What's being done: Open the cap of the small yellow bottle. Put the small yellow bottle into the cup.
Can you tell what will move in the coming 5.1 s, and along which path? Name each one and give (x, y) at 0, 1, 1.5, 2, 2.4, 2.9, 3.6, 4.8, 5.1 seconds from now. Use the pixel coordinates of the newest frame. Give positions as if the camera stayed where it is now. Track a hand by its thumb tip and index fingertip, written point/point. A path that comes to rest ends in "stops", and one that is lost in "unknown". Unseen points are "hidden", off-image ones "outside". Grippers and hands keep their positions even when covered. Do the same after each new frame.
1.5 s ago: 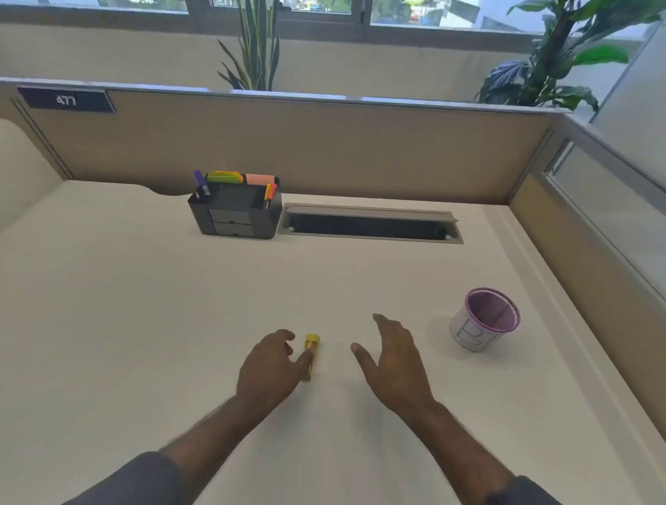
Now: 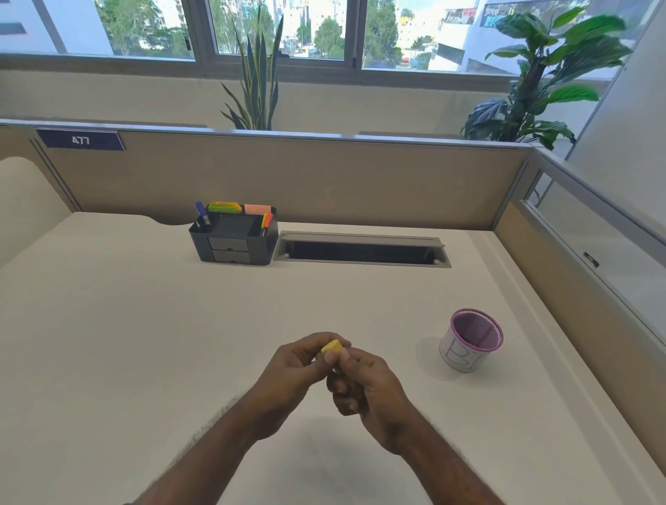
small clear yellow bottle: hidden hidden (340, 368) (346, 373) (344, 379) (361, 377) (472, 333) (483, 327) (480, 328)
yellow bottle cap: (332, 347) (330, 344) (315, 335) (295, 360) (294, 374) stops
left hand: (340, 350)/(351, 351) (330, 345)/(343, 346) (310, 334)/(318, 335) (302, 368)/(299, 354) (297, 377)/(294, 364) (313, 371)/(300, 347) (390, 368)/(367, 335) stops
right hand: (334, 348)/(319, 364) (330, 349)/(314, 352) (332, 376)/(326, 360) (338, 378)/(335, 364) (335, 385)/(334, 368) (353, 387)/(353, 368) (469, 341)/(473, 324) (491, 328)/(486, 318) (495, 327)/(484, 314)

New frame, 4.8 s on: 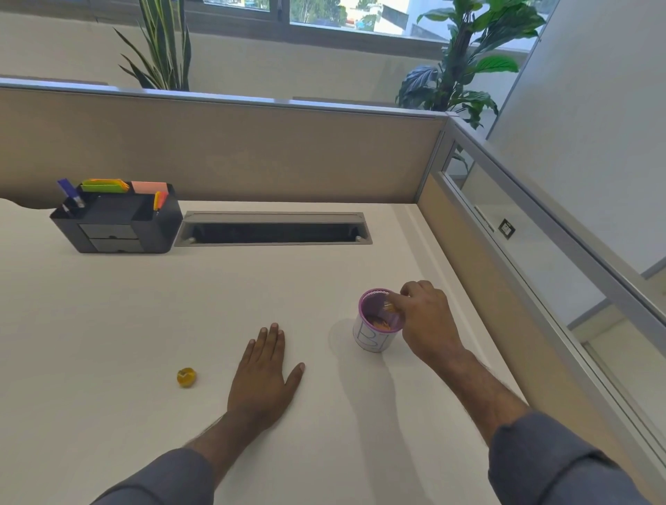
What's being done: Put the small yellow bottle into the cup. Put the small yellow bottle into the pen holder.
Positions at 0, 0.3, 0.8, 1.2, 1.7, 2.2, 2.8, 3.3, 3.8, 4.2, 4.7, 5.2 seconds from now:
small clear yellow bottle: (391, 307) (388, 308) (384, 303) (383, 297) (319, 297) (257, 307) (186, 321) (168, 332) (155, 319) (139, 290) (107, 216) (106, 215)
yellow bottle cap: (186, 377) (186, 377) (186, 377) (186, 377) (179, 369) (171, 362) (170, 307) (151, 313) (133, 305) (122, 278) (83, 213) (87, 212)
left hand: (298, 361)/(276, 326) (298, 362)/(275, 326) (297, 362)/(276, 326) (288, 356)/(270, 322) (215, 374)/(209, 338) (178, 359)/(178, 346) (165, 303)/(176, 296) (153, 314)/(166, 296) (131, 304)/(156, 290) (124, 270)/(133, 257) (86, 220)/(92, 205) (90, 214)/(94, 204)
right hand: (395, 309)/(392, 298) (399, 307)/(390, 294) (392, 311)/(386, 296) (382, 301)/(379, 283) (315, 303)/(319, 283) (252, 318)/(253, 300) (184, 330)/(189, 316) (168, 325)/(156, 317) (157, 310)/(141, 317) (139, 279)/(136, 282) (113, 220)/(116, 209) (112, 217)/(112, 214)

